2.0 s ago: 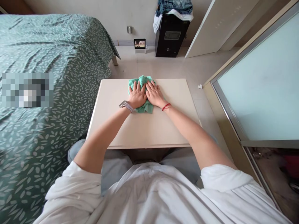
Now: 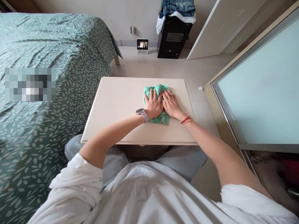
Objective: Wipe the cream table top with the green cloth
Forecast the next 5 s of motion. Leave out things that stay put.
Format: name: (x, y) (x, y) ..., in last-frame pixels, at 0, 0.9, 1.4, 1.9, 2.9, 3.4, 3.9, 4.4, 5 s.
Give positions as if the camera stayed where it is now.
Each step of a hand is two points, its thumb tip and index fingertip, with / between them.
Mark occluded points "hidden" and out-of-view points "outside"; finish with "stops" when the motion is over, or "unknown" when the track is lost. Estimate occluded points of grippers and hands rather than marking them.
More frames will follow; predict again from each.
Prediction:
green cleaning cloth: (158, 104) (168, 106) (170, 86) (179, 99) (178, 107) (176, 92) (173, 117) (160, 128) (155, 86)
left hand: (161, 103)/(161, 93) (172, 104)/(172, 94) (173, 84)/(174, 77) (184, 98)/(187, 91) (182, 104)/(184, 94) (179, 89)/(180, 80) (174, 116)/(175, 105) (161, 129)/(164, 115) (156, 84)/(157, 76)
right hand: (162, 101)/(159, 93) (173, 103)/(170, 94) (175, 83)/(172, 77) (183, 94)/(184, 88) (178, 95)/(180, 92) (177, 77)/(175, 76) (171, 106)/(171, 101) (156, 124)/(157, 112) (152, 78)/(153, 74)

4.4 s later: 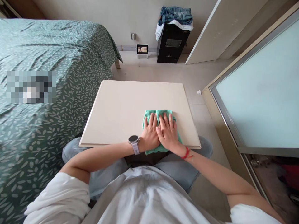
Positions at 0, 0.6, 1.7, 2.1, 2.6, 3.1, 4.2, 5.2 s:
green cleaning cloth: (159, 131) (154, 90) (142, 127) (140, 96) (140, 97) (133, 130) (127, 91) (115, 124)
left hand: (160, 132)/(164, 118) (156, 88)/(157, 80) (143, 127)/(146, 112) (140, 95)/(141, 84) (139, 96)/(140, 87) (134, 135)/(136, 120) (128, 90)/(127, 81) (115, 125)/(116, 111)
right hand: (155, 127)/(157, 115) (152, 82)/(153, 78) (138, 120)/(140, 109) (136, 88)/(137, 83) (136, 90)/(137, 84) (128, 129)/(130, 117) (122, 84)/(124, 80) (107, 119)/(110, 108)

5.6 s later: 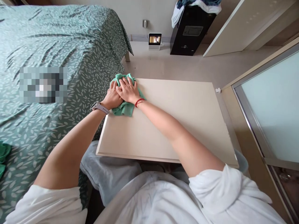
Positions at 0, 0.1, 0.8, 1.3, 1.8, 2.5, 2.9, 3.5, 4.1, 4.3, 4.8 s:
green cleaning cloth: (125, 95) (125, 91) (121, 122) (128, 139) (140, 96) (145, 106) (155, 138) (158, 97) (161, 97) (162, 116) (165, 135)
left hand: (125, 94)/(127, 82) (125, 91)/(127, 81) (120, 123)/(121, 106) (129, 148)/(131, 128) (144, 93)/(143, 81) (148, 107)/(148, 93) (159, 148)/(159, 130) (159, 93)/(158, 82) (163, 93)/(161, 82) (166, 115)/(164, 98) (168, 132)/(168, 117)
right hand: (117, 87)/(119, 80) (117, 85)/(119, 78) (112, 118)/(113, 105) (119, 150)/(122, 128) (138, 88)/(138, 81) (143, 102)/(143, 91) (150, 147)/(150, 126) (157, 89)/(157, 81) (163, 91)/(161, 82) (160, 110)/(162, 98) (166, 131)/(165, 116)

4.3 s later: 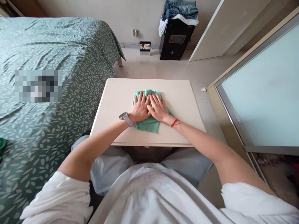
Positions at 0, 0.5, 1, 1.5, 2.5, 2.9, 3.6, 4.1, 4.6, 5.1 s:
green cleaning cloth: (149, 111) (151, 126) (151, 92) (151, 91) (163, 117) (164, 90) (173, 114) (180, 129) (179, 93) (181, 96)
left hand: (152, 109)/(150, 95) (153, 123)/(153, 111) (152, 88)/(152, 79) (153, 88)/(153, 80) (165, 112)/(165, 101) (168, 86)/(167, 78) (177, 111)/(175, 100) (184, 127)/(183, 113) (182, 89)/(182, 81) (186, 92)/(188, 85)
right hand: (146, 105)/(148, 96) (151, 123)/(151, 111) (152, 87)/(151, 80) (154, 88)/(152, 80) (166, 112)/(163, 101) (168, 86)/(166, 78) (178, 110)/(173, 100) (184, 125)/(181, 112) (183, 88)/(181, 82) (187, 92)/(186, 86)

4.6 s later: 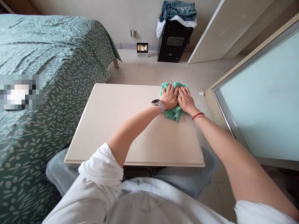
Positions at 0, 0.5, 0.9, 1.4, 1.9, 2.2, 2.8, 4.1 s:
green cleaning cloth: (174, 101) (176, 104) (181, 137) (178, 143) (167, 102) (167, 98) (158, 136) (147, 96)
left hand: (177, 97)/(177, 87) (180, 101)/(183, 93) (188, 137)/(194, 124) (180, 143)/(182, 128) (168, 97)/(170, 88) (167, 94)/(169, 84) (159, 133)/(162, 119) (151, 91)/(149, 84)
right hand: (178, 95)/(176, 88) (182, 100)/(182, 93) (189, 135)/(192, 122) (181, 140)/(180, 124) (170, 96)/(168, 87) (170, 93)/(167, 84) (161, 131)/(162, 118) (145, 95)/(148, 84)

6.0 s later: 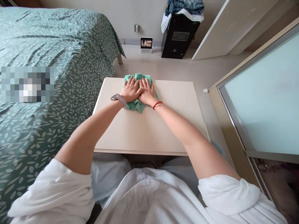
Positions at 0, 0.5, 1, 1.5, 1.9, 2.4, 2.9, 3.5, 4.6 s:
green cleaning cloth: (138, 93) (132, 129) (127, 124) (126, 91) (126, 90) (120, 124) (116, 126) (118, 91) (107, 132)
left hand: (142, 87)/(139, 80) (136, 126)/(133, 113) (131, 119)/(128, 107) (129, 85)/(128, 79) (129, 84)/(127, 78) (122, 121)/(121, 109) (119, 121)/(119, 109) (119, 84)/(120, 78) (107, 133)/(107, 118)
right hand: (137, 91)/(138, 81) (131, 130)/(132, 114) (124, 124)/(127, 108) (123, 90)/(126, 79) (125, 88)/(127, 78) (117, 126)/(119, 109) (113, 127)/(115, 110) (115, 89)/(119, 78) (102, 138)/(106, 119)

